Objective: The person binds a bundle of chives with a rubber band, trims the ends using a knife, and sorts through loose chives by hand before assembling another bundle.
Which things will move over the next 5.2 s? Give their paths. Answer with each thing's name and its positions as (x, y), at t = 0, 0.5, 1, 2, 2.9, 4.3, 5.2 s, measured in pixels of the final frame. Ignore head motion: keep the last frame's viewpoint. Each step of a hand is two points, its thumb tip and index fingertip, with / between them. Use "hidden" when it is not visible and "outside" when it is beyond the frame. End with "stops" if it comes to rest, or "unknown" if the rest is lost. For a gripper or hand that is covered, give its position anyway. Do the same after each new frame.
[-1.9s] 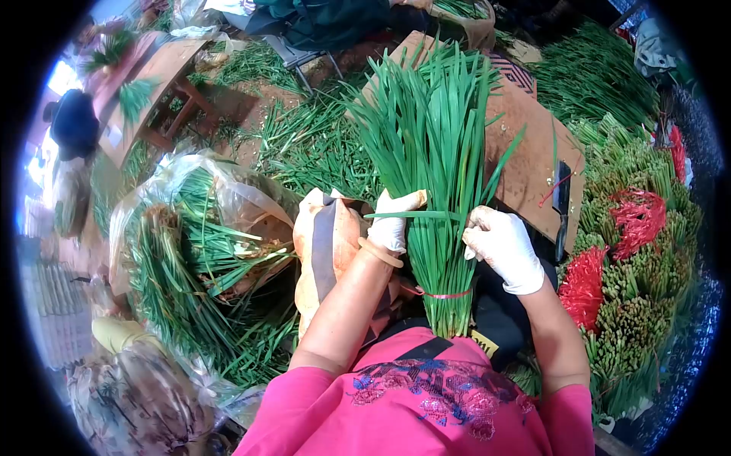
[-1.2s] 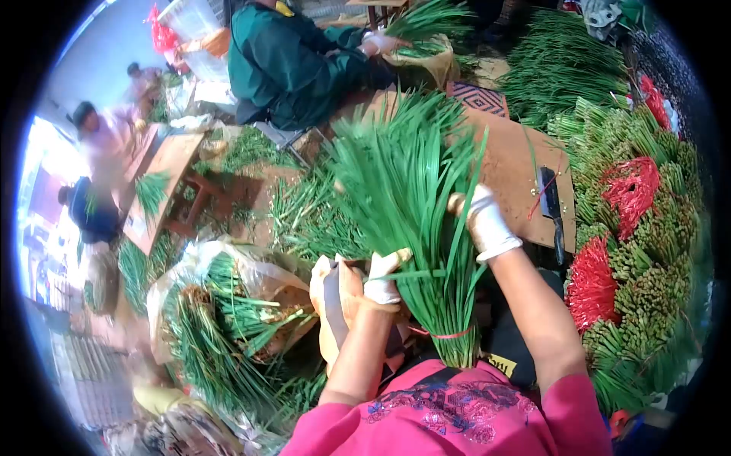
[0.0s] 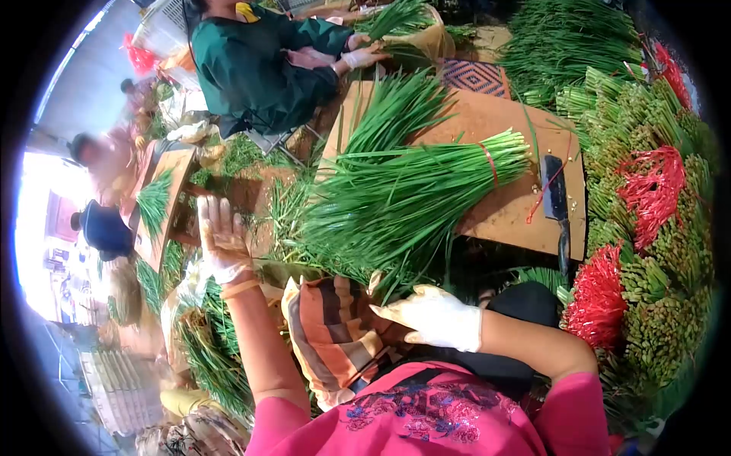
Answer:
cleaver with black handle: (556, 205) (556, 205) (556, 205) (556, 205) (556, 205) (613, 176) (528, 182)
left hand: (201, 221)/(205, 200) (418, 208)/(409, 157) (318, 217)/(310, 190) (367, 174)/(363, 170) (338, 156)/(345, 153) (514, 199)/(504, 153) (512, 190)/(501, 161)
right hand: (408, 330)/(383, 297) (476, 213)/(469, 208) (490, 202)/(492, 199) (420, 269)/(408, 257) (480, 245)/(472, 239) (603, 215)/(611, 199) (532, 216)/(536, 218)

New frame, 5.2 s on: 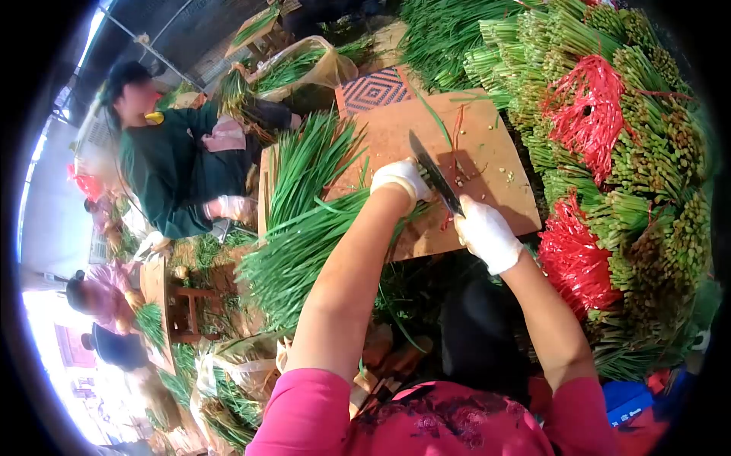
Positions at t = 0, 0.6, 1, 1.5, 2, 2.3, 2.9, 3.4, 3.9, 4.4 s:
chive bundle tied with red band: (326, 237) (325, 237) (329, 237) (350, 235) (367, 269) (370, 253) (363, 221) hidden hidden (680, 93)
cleaver with black handle: (440, 180) (439, 191) (436, 195) (493, 178) (494, 184) stops
left hand: (428, 195)/(409, 170) (432, 204)/(416, 178) (430, 203)/(412, 177) (389, 187)/(372, 178) (407, 259)/(385, 199) (387, 247)/(358, 180) (378, 408)/(276, 210) (436, 387)/(440, 334) (396, 328)/(397, 295) (386, 345)/(383, 318)
right hand: (456, 214)/(462, 213) (447, 223)/(452, 224) (445, 226)/(448, 224) (491, 186)/(494, 182) (422, 247)/(420, 254) (409, 251)/(408, 243) (425, 349)/(442, 231) unknown

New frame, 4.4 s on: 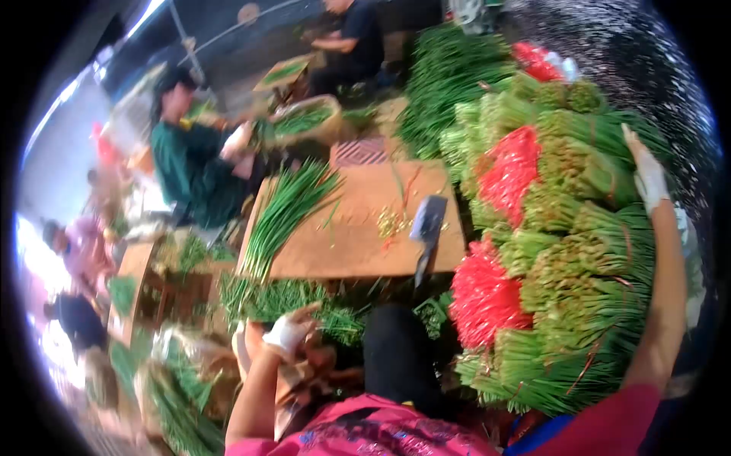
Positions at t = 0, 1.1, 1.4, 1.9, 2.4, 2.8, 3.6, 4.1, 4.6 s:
chive bundle tied with red band: (600, 139) (538, 123) (538, 123) (538, 123) hidden hidden hidden hidden hidden
cleaver with black handle: (428, 229) (422, 227) (428, 225) (395, 209) (318, 233) (416, 199) (425, 221) stops
red tie string: (405, 199) (405, 199) (402, 202) (213, 207) (139, 227) (212, 144) (324, 201) (336, 231) (327, 222)
left hand: (315, 324)/(318, 307) (335, 270)/(331, 267) (384, 242)/(376, 241) (221, 227)/(224, 234) (149, 239)/(151, 232) (217, 167)/(216, 167) (313, 255)/(312, 254) (304, 254)/(299, 258) (241, 240)/(234, 237)
right hand: (633, 135)/(625, 126) (416, 253)/(435, 240) (427, 250)/(437, 240) (410, 228)/(411, 221) (347, 257)/(339, 244) (421, 235)/(417, 210) (333, 236)/(325, 229) (392, 220)/(393, 215) (300, 238)/(295, 235)

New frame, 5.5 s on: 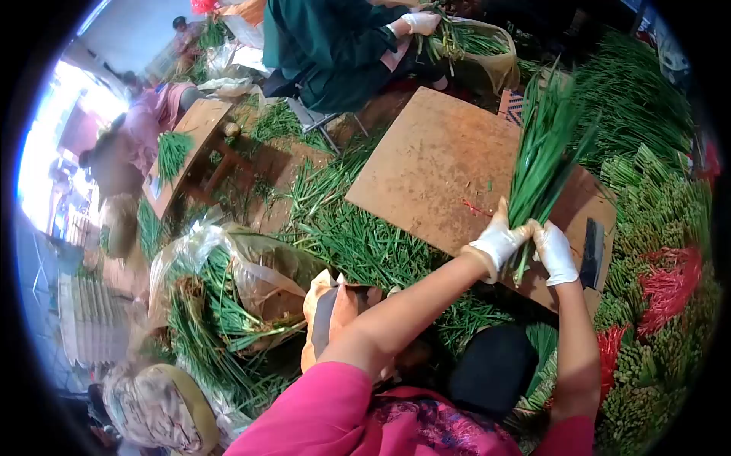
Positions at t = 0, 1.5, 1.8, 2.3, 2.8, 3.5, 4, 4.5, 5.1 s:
small bunch of cleaned chives: (541, 165) (537, 189) stops
large handful of untrimmed chives: hidden (178, 328) (176, 358) (198, 402) (202, 383) (196, 395) (135, 350) (237, 50) (344, 95)
left hand: (529, 225)/(508, 195) (200, 352)/(224, 328) (192, 363)/(208, 339) (229, 429)/(239, 408) (244, 416)/(245, 405) (244, 445)/(243, 423) (204, 430)/(187, 383) (281, 191)/(272, 117) (332, 189)/(322, 120)
right hand: (531, 222)/(532, 225) (172, 304)/(178, 286) (197, 361)/(188, 332) outside/(234, 428) (254, 450)/(236, 428) (194, 402)/(203, 398) (124, 357)/(122, 336) (215, 124)/(240, 71) (328, 135)/(338, 104)

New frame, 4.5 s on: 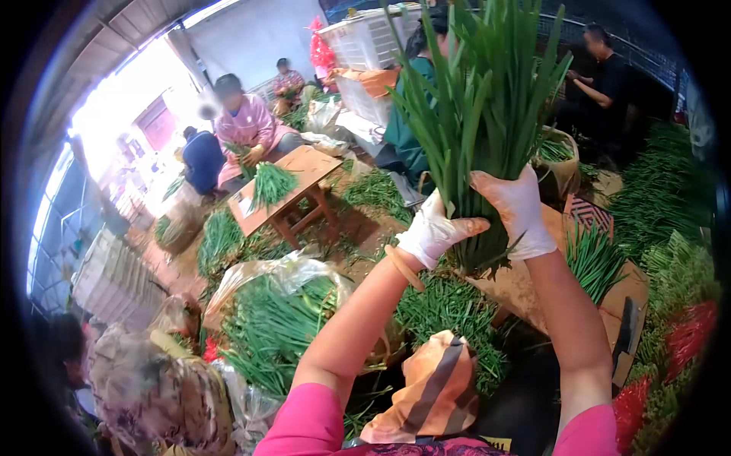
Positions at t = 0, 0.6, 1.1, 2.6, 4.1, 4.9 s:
large handful of untrimmed chives: (480, 142) (506, 186) (502, 283) (502, 360) (501, 303) (336, 379)
left hand: (485, 229)/(477, 187) (497, 239)/(486, 198) (526, 181)/(525, 183) (258, 131)/(244, 78) (500, 287)/(506, 271) (271, 362)/(273, 351)
right hand: (465, 178)/(476, 154) (494, 208)/(499, 191) (475, 303)/(479, 279) (523, 346)/(517, 344) (471, 253)/(472, 227) (526, 358)/(522, 360)

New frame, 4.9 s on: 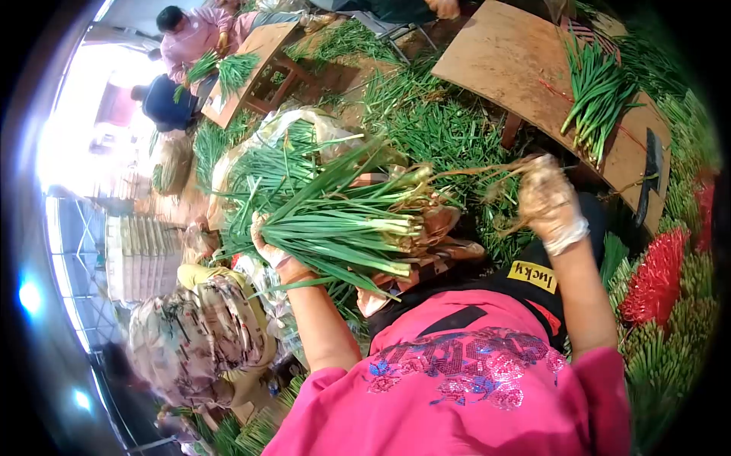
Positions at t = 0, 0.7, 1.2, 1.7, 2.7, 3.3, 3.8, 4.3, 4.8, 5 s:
large handful of untrimmed chives: (331, 222) (336, 237) (337, 235) (337, 232) (333, 233) (330, 237) (324, 240) (320, 233) (333, 226) (339, 225)
right hand: (543, 157)/(537, 158) (481, 156)/(468, 161) (443, 161)/(430, 150) (481, 107)/(470, 100) (394, 234)/(380, 218) (442, 162)/(426, 166) (377, 209)/(384, 206) (429, 232)/(431, 219) (425, 230)/(418, 212) (437, 241)/(433, 223)

